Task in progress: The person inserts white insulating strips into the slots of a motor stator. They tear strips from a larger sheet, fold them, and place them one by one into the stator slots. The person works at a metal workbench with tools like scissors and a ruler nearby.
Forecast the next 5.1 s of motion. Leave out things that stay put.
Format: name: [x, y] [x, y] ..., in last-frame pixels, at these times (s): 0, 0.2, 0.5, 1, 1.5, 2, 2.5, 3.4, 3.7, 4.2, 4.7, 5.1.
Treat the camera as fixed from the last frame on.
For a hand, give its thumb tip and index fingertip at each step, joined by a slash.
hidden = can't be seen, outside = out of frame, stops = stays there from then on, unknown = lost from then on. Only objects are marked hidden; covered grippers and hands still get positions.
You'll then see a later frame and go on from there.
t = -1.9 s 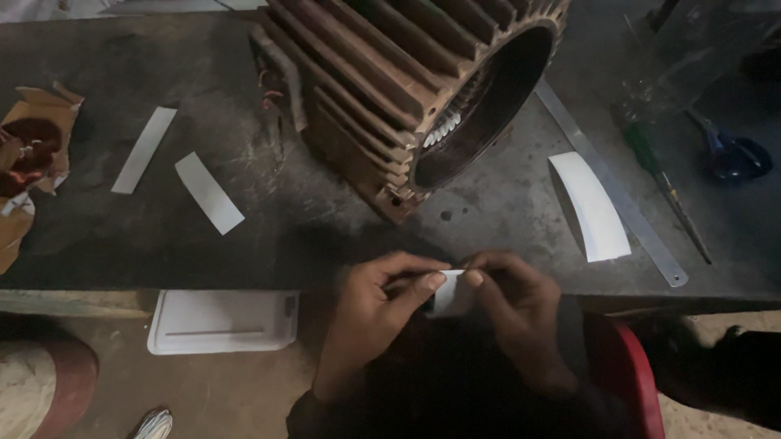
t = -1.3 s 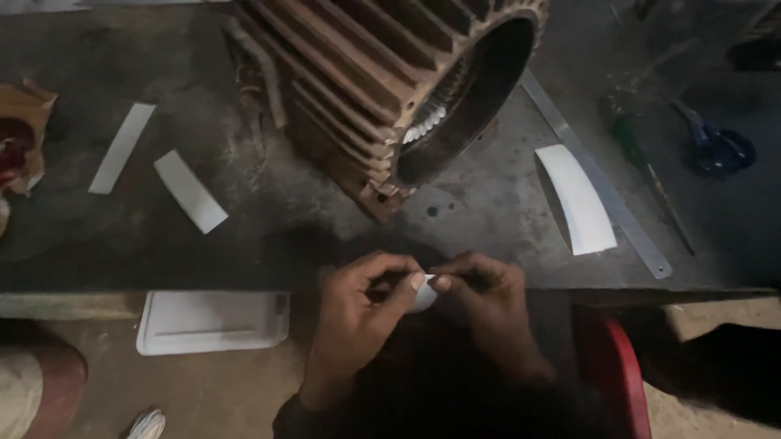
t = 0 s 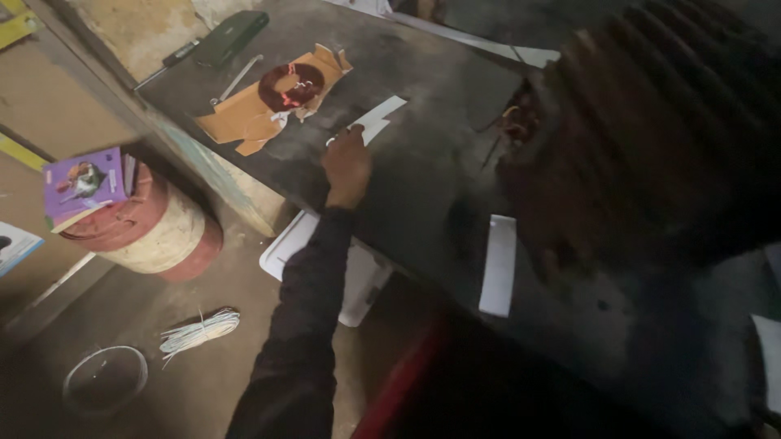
short white insulating strip: [367, 134] [328, 124] [314, 114] [308, 115] stops
curved white insulating strip: hidden hidden hidden hidden outside outside [606, 375] [628, 376] [631, 368] [632, 369] [631, 370] [620, 377]
left hand: [370, 128]/[365, 109] [331, 105]/[331, 108] [301, 98]/[302, 99] [368, 251]/[368, 235] [608, 323]/[611, 302] [647, 331]/[643, 312] [628, 346]/[627, 331] [634, 346]/[645, 333] [633, 346]/[648, 334] [637, 343]/[646, 331] [641, 345]/[648, 335] [632, 347]/[633, 334]

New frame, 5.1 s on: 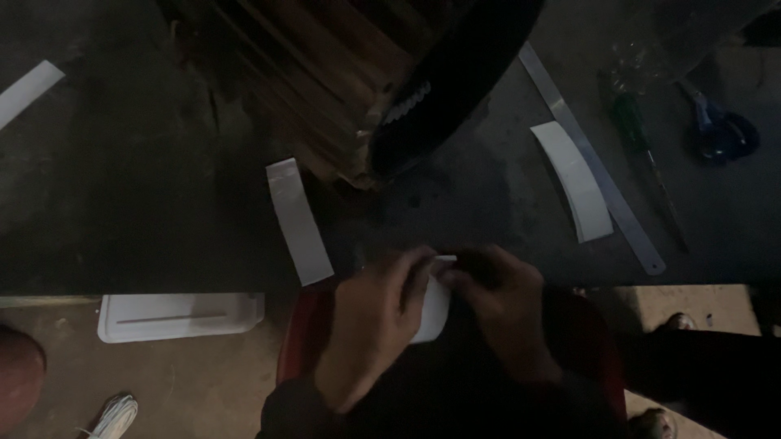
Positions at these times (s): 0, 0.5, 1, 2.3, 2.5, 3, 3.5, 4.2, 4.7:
curved white insulating strip: [433, 302] [437, 303] [441, 282] [434, 291] [374, 261] [378, 324] [289, 418] [321, 388] [403, 366]
left hand: [428, 269]/[425, 253] [431, 271]/[429, 253] [437, 271]/[437, 254] [404, 261]/[416, 255] [301, 250]/[318, 234] [248, 360]/[244, 283] [216, 394]/[237, 350] [287, 393]/[282, 358] [396, 358]/[396, 332]
right hand: [452, 268]/[455, 254] [454, 262]/[452, 258] [467, 266]/[466, 258] [451, 267]/[446, 260] [428, 298]/[428, 285] [397, 289]/[393, 264] [307, 320]/[311, 308] [350, 332]/[354, 299] [430, 322]/[438, 300]

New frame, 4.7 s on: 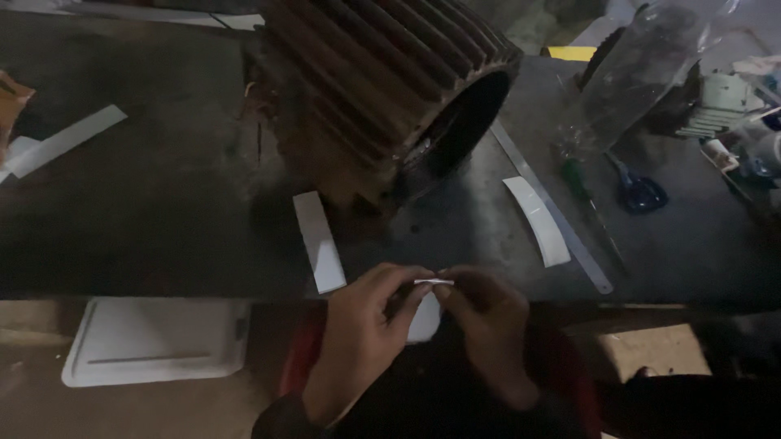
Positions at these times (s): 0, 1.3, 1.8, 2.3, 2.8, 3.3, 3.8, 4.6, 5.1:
curved white insulating strip: [426, 311] [426, 311] [425, 295] [429, 287] [430, 283] [431, 309] [433, 284] [440, 280] [423, 291]
left hand: [427, 289]/[426, 274] [426, 267]/[423, 257] [425, 265]/[421, 252] [424, 264]/[423, 250] [430, 268]/[426, 259] [421, 272]/[427, 269] [427, 270]/[429, 265] [432, 274]/[429, 262] [421, 267]/[420, 268]
right hand: [442, 287]/[446, 273] [441, 266]/[438, 257] [444, 264]/[438, 258] [443, 272]/[440, 253] [454, 265]/[449, 260] [446, 264]/[437, 269] [454, 271]/[450, 263] [448, 274]/[440, 271] [440, 274]/[436, 277]

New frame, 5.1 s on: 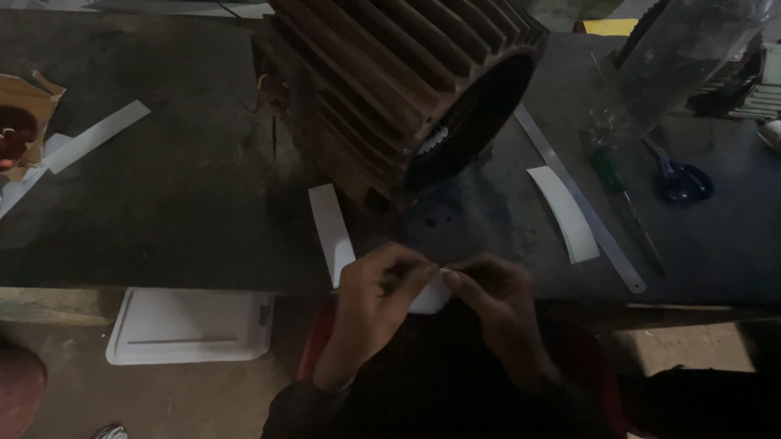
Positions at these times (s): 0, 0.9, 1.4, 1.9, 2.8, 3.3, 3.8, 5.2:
curved white insulating strip: [432, 294] [435, 307] [433, 285] [440, 285] [446, 327] [441, 288] [440, 300] [422, 274]
left hand: [430, 271]/[428, 271] [435, 280]/[433, 268] [446, 279]/[439, 263] [436, 277]/[436, 263] [446, 306]/[439, 304] [427, 280]/[425, 273] [425, 287]/[425, 279] [419, 268]/[429, 260]
right hand: [452, 276]/[447, 278] [450, 279]/[453, 267] [458, 273]/[453, 263] [463, 273]/[462, 262] [460, 285]/[451, 298] [473, 275]/[466, 277] [447, 291]/[443, 286] [465, 290]/[465, 269]

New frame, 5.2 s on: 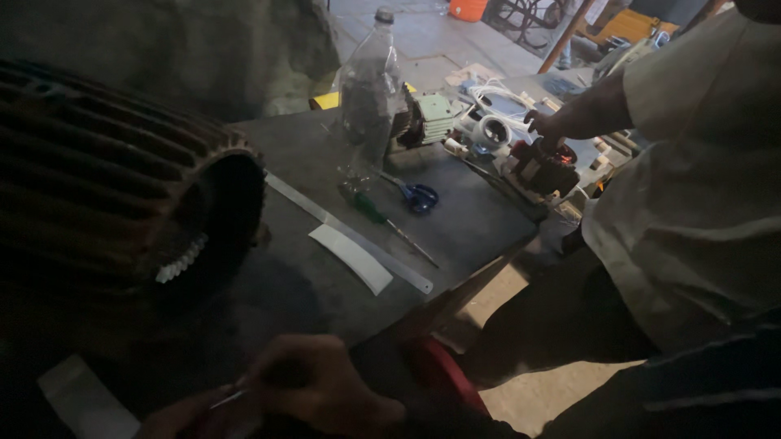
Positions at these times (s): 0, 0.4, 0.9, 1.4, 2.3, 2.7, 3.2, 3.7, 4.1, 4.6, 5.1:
curved white insulating strip: [227, 400] [249, 429] [218, 415] [230, 407] [215, 410] [226, 424] [233, 417] outside [230, 418] outside outside
left hand: [234, 389]/[245, 372] [238, 405]/[228, 396] [202, 404]/[195, 395] [214, 400]/[203, 394] [206, 408]/[202, 400] [203, 410]/[210, 401] [215, 407]/[220, 398] [212, 417]/[228, 403] [189, 421]/[217, 402] outside outside/[26, 421]
right hand: [260, 399]/[250, 378] [259, 393]/[251, 382] [233, 388]/[225, 373] [249, 377]/[236, 365] [237, 382]/[229, 384] [239, 390]/[232, 382] [252, 381]/[251, 374] [258, 373]/[251, 384] [258, 375]/[253, 375] [336, 296]/[326, 298] [386, 274]/[385, 276]

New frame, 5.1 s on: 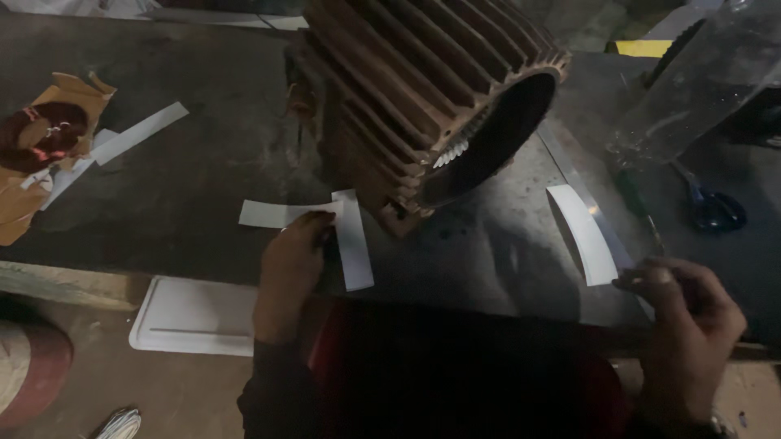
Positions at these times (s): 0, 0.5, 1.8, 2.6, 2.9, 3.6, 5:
curved white insulating strip: hidden [584, 217] [468, 306] [463, 306] [460, 297] stops
left hand: [321, 230]/[329, 215] [328, 243]/[336, 210] [463, 274]/[460, 263] [462, 277]/[465, 265] [462, 274]/[463, 259] [458, 286]/[459, 256] [457, 273]/[461, 266]
right hand: [650, 274]/[643, 274] [572, 238]/[608, 204] [480, 305]/[484, 298] [484, 277]/[477, 269] [477, 280]/[476, 263] [481, 278]/[482, 266] [484, 278]/[484, 271]

